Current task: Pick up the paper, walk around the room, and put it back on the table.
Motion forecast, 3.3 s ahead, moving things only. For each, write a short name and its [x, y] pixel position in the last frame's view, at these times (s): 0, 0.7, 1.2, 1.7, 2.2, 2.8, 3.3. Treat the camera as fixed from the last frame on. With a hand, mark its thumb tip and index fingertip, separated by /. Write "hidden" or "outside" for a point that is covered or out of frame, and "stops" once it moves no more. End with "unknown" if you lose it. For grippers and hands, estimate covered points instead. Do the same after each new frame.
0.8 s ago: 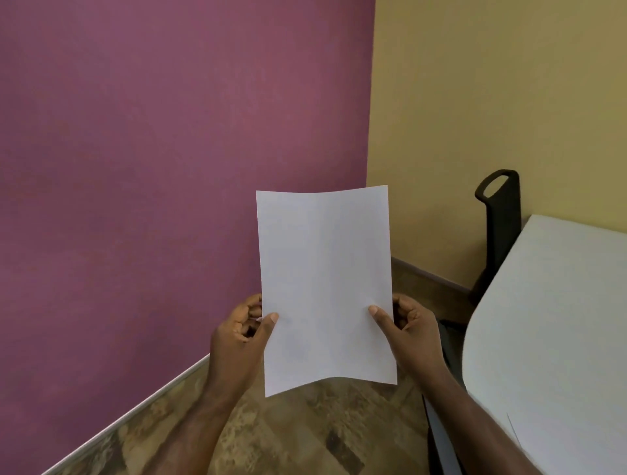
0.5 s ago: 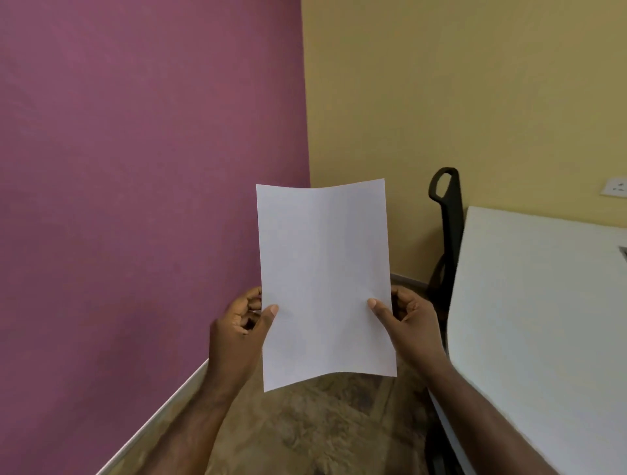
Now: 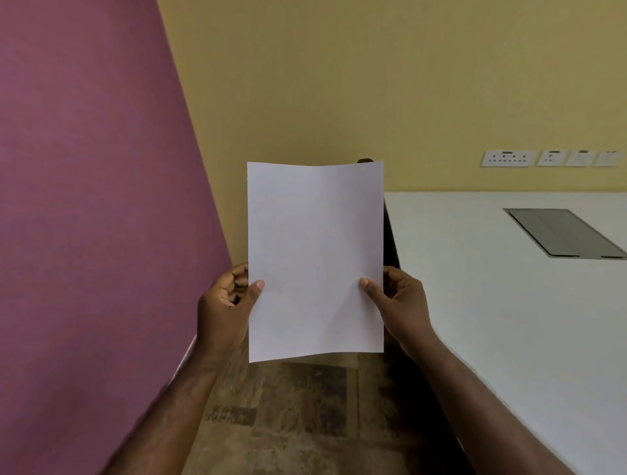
white sheet of paper: [315, 260] [317, 161] [336, 139] [388, 134] [434, 146] [452, 199] [445, 228]
left hand: [260, 283]/[255, 265] [287, 167]/[284, 157] [312, 141]/[312, 135] [370, 132]/[370, 128] [419, 142]/[421, 135] [440, 193]/[450, 188] [434, 219]/[446, 215]
right hand: [362, 279]/[365, 270] [341, 172]/[343, 168] [351, 152]/[354, 149] [399, 147]/[401, 143] [439, 160]/[444, 158] [452, 208]/[465, 210] [443, 238]/[457, 241]

